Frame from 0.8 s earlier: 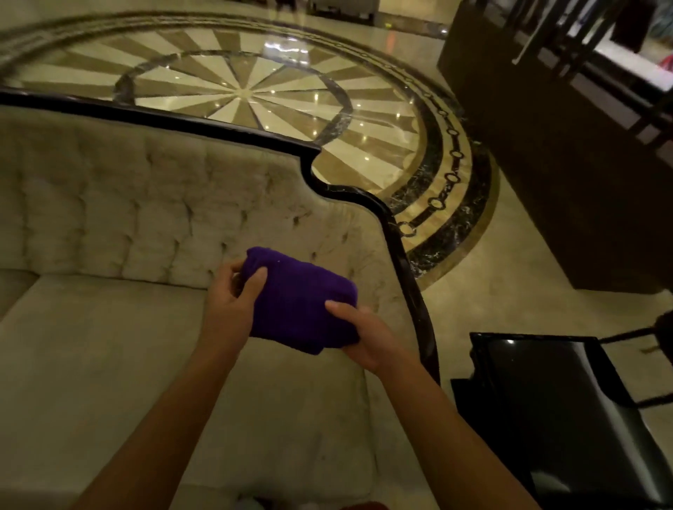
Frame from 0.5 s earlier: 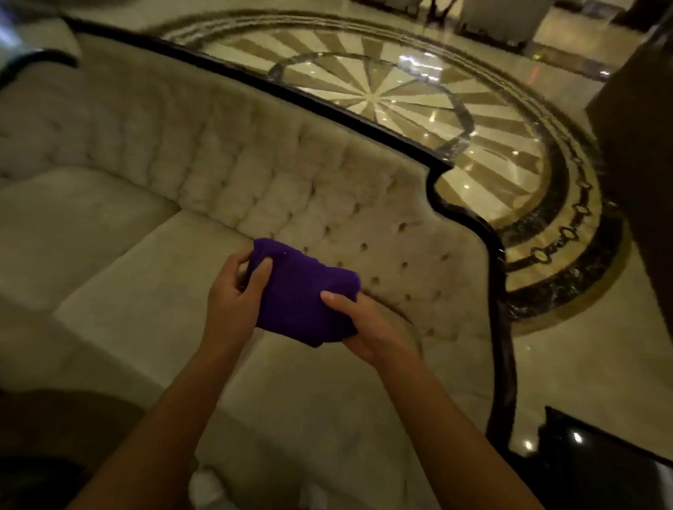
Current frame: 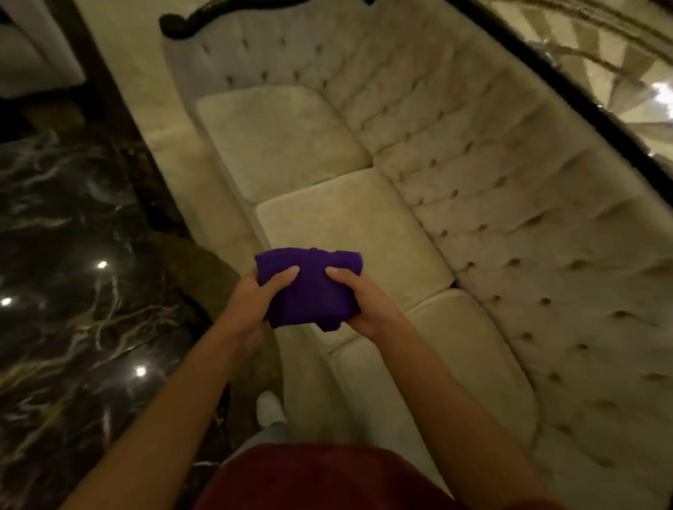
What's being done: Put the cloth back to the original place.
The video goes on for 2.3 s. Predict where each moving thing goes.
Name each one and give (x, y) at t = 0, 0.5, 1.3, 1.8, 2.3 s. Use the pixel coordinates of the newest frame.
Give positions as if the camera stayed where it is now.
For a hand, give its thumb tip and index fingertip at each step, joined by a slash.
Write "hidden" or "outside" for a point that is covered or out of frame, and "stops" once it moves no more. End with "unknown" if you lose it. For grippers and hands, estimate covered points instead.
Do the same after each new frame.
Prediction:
folded purple cloth: (309, 288) (195, 247) (65, 266) (87, 318) (122, 334)
left hand: (298, 270)/(292, 259) (169, 233)/(167, 228) (36, 279)/(26, 284) (66, 335)/(75, 345) (118, 351)/(127, 364)
right hand: (322, 271)/(316, 266) (202, 231)/(205, 236) (65, 256)/(74, 250) (74, 307)/(74, 300) (113, 321)/(107, 319)

